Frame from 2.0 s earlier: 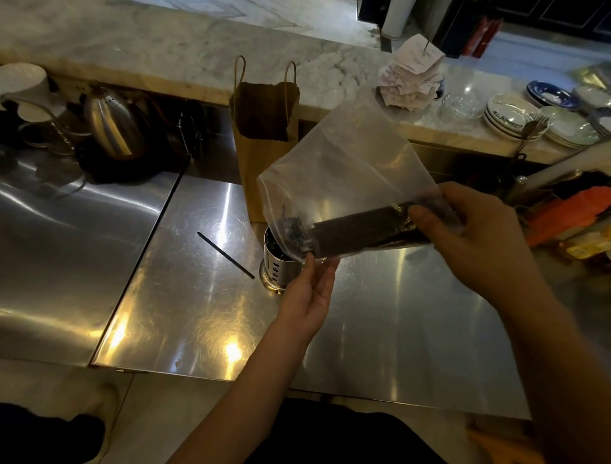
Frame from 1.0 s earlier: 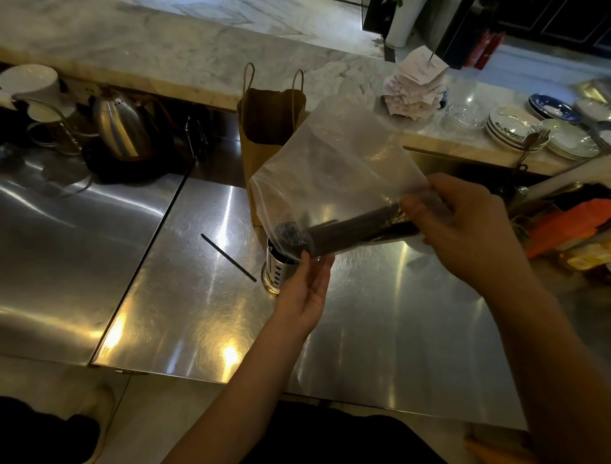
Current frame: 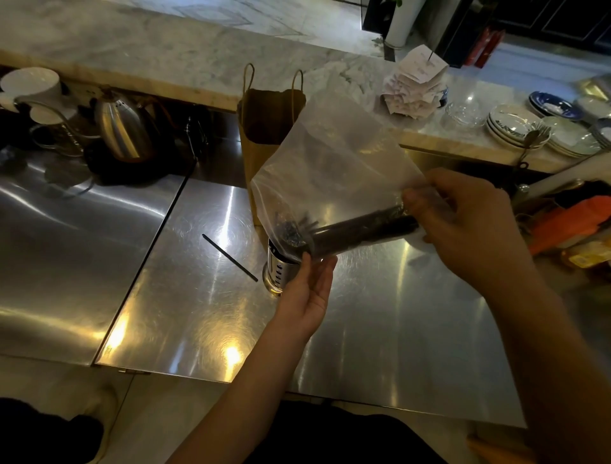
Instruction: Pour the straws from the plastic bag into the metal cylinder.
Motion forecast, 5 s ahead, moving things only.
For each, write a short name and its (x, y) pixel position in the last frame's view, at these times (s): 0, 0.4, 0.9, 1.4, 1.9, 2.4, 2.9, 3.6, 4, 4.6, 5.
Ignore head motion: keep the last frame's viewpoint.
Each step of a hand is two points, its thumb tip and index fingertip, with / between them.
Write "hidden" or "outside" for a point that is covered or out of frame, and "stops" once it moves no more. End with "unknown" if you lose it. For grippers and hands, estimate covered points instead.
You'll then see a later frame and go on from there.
clear plastic bag: (339, 176) (339, 174) (338, 174) (343, 175) (340, 172) (325, 170) (323, 167) (315, 167) (311, 160) (307, 154) (307, 148)
bunch of black straws: (361, 230) (360, 230) (352, 228) (358, 229) (350, 220) (337, 216) (326, 229) (304, 240) stops
left hand: (311, 255)/(319, 251) (314, 254)/(325, 252) (311, 254)/(323, 253) (312, 255)/(324, 252) (275, 269)/(278, 265) (265, 230)/(264, 223) (264, 229)/(264, 227) (267, 233)/(265, 234) (262, 230)/(262, 232) (262, 231)/(267, 229) (265, 237)/(266, 227)
right hand: (410, 188)/(402, 185) (415, 186)/(406, 182) (394, 213)/(407, 184) (375, 235)/(380, 219) (368, 221)/(369, 214) (361, 211)/(358, 205) (360, 209)/(357, 206) (357, 201)/(355, 197) (357, 195)/(354, 190) (362, 173)/(359, 157) (357, 173)/(353, 159)

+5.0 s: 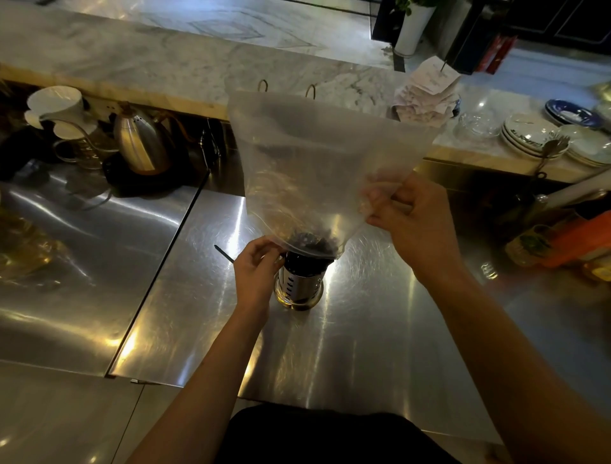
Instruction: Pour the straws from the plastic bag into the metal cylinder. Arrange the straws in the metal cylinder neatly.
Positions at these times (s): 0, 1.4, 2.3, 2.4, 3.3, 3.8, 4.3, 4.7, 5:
clear plastic bag: (320, 163) (418, 164) (425, 256) (419, 267) (380, 298) stops
single black straw: (231, 260) (231, 260) (231, 260) (231, 260) (231, 260) (233, 285) (246, 251) (271, 191) (295, 185)
left hand: (277, 250)/(278, 240) (293, 258)/(285, 245) (293, 264)/(283, 250) (292, 263)/(284, 251) (249, 294)/(248, 284) (255, 290)/(257, 287) (249, 262)/(254, 255) (259, 187)/(249, 168) (280, 187)/(266, 157)
right hand: (372, 190)/(368, 176) (449, 208)/(452, 200) (440, 296)/(437, 292) (436, 304)/(434, 301) (387, 318)/(384, 340) (363, 316)/(368, 303) (357, 325)/(358, 314) (359, 328)/(358, 315) (359, 331)/(358, 311)

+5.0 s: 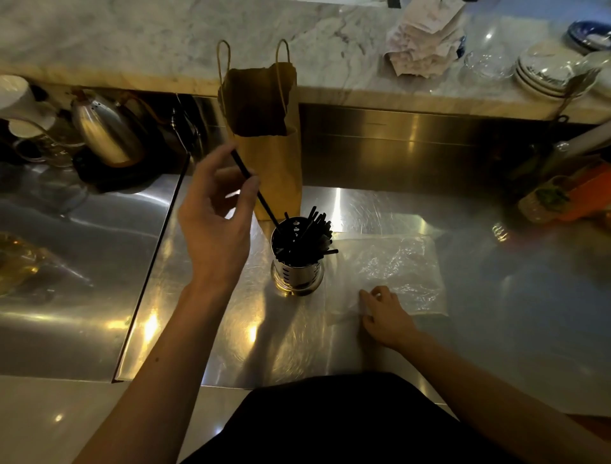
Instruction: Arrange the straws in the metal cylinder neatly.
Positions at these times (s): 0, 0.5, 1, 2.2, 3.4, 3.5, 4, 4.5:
bunch of black straws: (305, 239) (305, 239) (306, 239) (303, 240) (302, 248) (303, 251) (301, 258) (299, 265)
perforated metal cylinder: (297, 268) (297, 268) (297, 268) (295, 272) (302, 278) (304, 279) (294, 277) (282, 283)
left hand: (254, 179)/(230, 145) (283, 229)/(288, 218) (287, 235)/(283, 219) (289, 233)/(280, 213) (318, 274)/(305, 225) (322, 285)/(305, 226) (311, 295)/(300, 231) (302, 300)/(286, 233)
right hand: (365, 313)/(362, 291) (365, 306)/(363, 294) (365, 305)/(363, 295) (315, 241)/(322, 211) (314, 236)/(317, 229) (313, 235)/(317, 227) (308, 242)/(315, 232) (314, 258)/(317, 248)

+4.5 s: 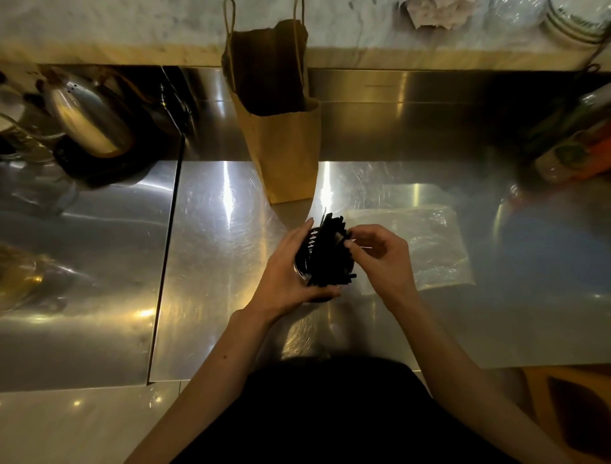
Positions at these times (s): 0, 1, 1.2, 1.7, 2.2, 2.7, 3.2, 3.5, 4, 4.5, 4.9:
bunch of black straws: (328, 252) (323, 254) (320, 254) (319, 254) (320, 255) (320, 256) (322, 257) (323, 257) (323, 258) (317, 264) (311, 268)
single black straw: hidden hidden hidden hidden hidden hidden hidden hidden (278, 226) (263, 233) (266, 238)
left hand: (340, 289)/(315, 220) (326, 241)/(306, 212) (313, 235)/(302, 218) (299, 238)/(297, 226) (295, 241)/(295, 229) (295, 241)/(297, 233) (292, 238)/(292, 228) (293, 237)/(294, 229) (247, 203)/(245, 192) (226, 203)/(219, 192) (233, 217)/(229, 207)
right hand: (348, 244)/(349, 233) (335, 234)/(331, 215) (338, 230)/(332, 217) (341, 232)/(338, 226) (343, 233)/(343, 230) (343, 233)/(348, 231) (356, 227)/(359, 219) (354, 229)/(357, 221) (347, 229)/(343, 223) (296, 239)/(287, 221) (295, 225)/(288, 222)

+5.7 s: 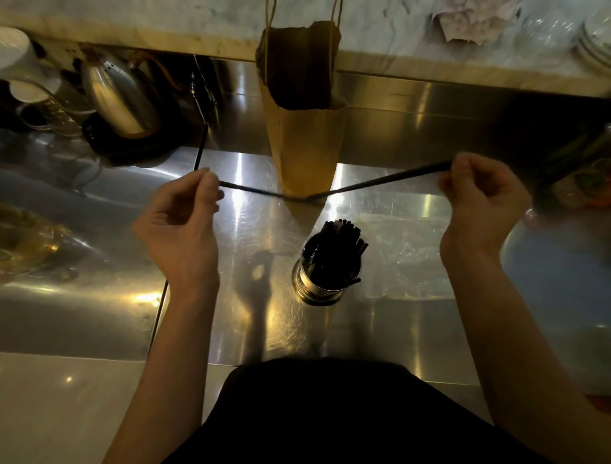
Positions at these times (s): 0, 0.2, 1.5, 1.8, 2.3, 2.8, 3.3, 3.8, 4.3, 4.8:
single black straw: (260, 191) (268, 180) (273, 172) (274, 163) (354, 195) (375, 212) hidden hidden hidden hidden
pair of black straws: (382, 180) (388, 174) (256, 193) (279, 159) (358, 193) (377, 217) hidden hidden hidden hidden
left hand: (212, 180)/(208, 173) (198, 206)/(199, 202) (321, 228)/(315, 206) (313, 221)/(321, 223) (329, 256)/(330, 248) (332, 272)/(322, 237) (306, 261)/(306, 250) (310, 254)/(312, 242) (324, 227)/(329, 218) (320, 227)/(323, 216)
right hand: (456, 161)/(456, 157) (441, 205)/(444, 200) (335, 229)/(332, 217) (323, 238)/(321, 228) (333, 207)/(330, 197) (353, 222)/(347, 218) (342, 238)/(337, 228) (345, 238)/(341, 220) (338, 225)/(331, 219) (345, 226)/(341, 213)

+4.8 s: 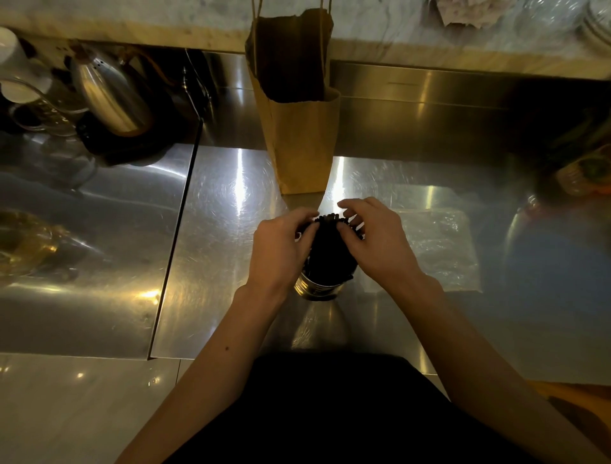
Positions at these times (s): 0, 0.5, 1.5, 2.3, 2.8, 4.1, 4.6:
left hand: (315, 222)/(318, 211) (313, 229)/(316, 216) (327, 239)/(328, 217) (319, 233)/(321, 224) (320, 233)/(317, 227) (324, 228)/(326, 220) (323, 232)/(322, 226)
right hand: (340, 221)/(336, 207) (340, 222)/(336, 213) (337, 230)/(335, 226) (347, 223)/(352, 226) (344, 227)/(351, 231) (351, 221)/(348, 212) (357, 224)/(356, 215)

